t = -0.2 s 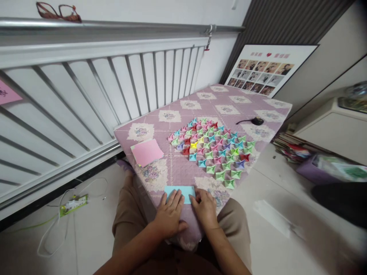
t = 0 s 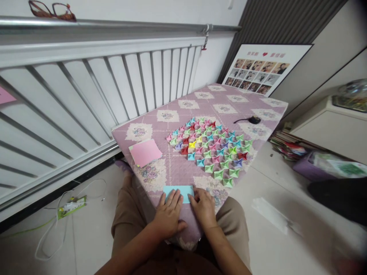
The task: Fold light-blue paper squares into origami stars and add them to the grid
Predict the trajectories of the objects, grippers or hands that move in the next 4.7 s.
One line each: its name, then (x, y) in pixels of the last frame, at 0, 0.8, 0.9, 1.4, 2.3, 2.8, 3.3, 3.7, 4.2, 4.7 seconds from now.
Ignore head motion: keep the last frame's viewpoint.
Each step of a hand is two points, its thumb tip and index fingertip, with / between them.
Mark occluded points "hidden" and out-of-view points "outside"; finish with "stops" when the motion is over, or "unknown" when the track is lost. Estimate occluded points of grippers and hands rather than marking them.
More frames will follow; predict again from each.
light-blue paper square: (178, 194) (179, 193) (179, 193) (179, 193) (179, 194) (177, 195) (174, 194) (174, 195) (173, 199) (171, 199)
left hand: (187, 226)/(183, 197) (186, 226)/(186, 201) (185, 225)/(185, 202) (171, 227)/(174, 202) (158, 219)/(165, 203) (157, 215)/(165, 203) (153, 215)/(159, 205) (156, 202)/(160, 192) (160, 198)/(163, 189) (162, 196)/(159, 200)
right hand: (191, 194)/(193, 191) (190, 201)/(187, 198) (188, 204)/(184, 202) (182, 200)/(184, 200) (196, 200)/(200, 202) (184, 195)/(182, 182) (177, 199)/(175, 186) (177, 199)/(175, 186) (177, 199)/(177, 197) (175, 193)/(172, 186)

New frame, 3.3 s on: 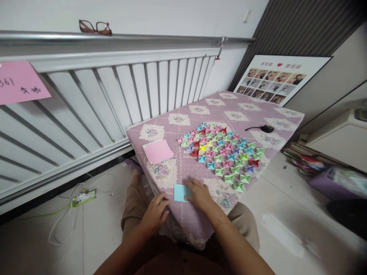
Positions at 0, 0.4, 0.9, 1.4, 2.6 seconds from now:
left hand: (165, 211)/(170, 202) (168, 198)/(172, 190) (173, 194)/(175, 187) (175, 192)/(172, 196) (170, 204)/(174, 190)
right hand: (187, 198)/(186, 185) (188, 198)/(186, 186) (189, 197)/(189, 196) (187, 191)/(184, 185) (202, 208)/(196, 207)

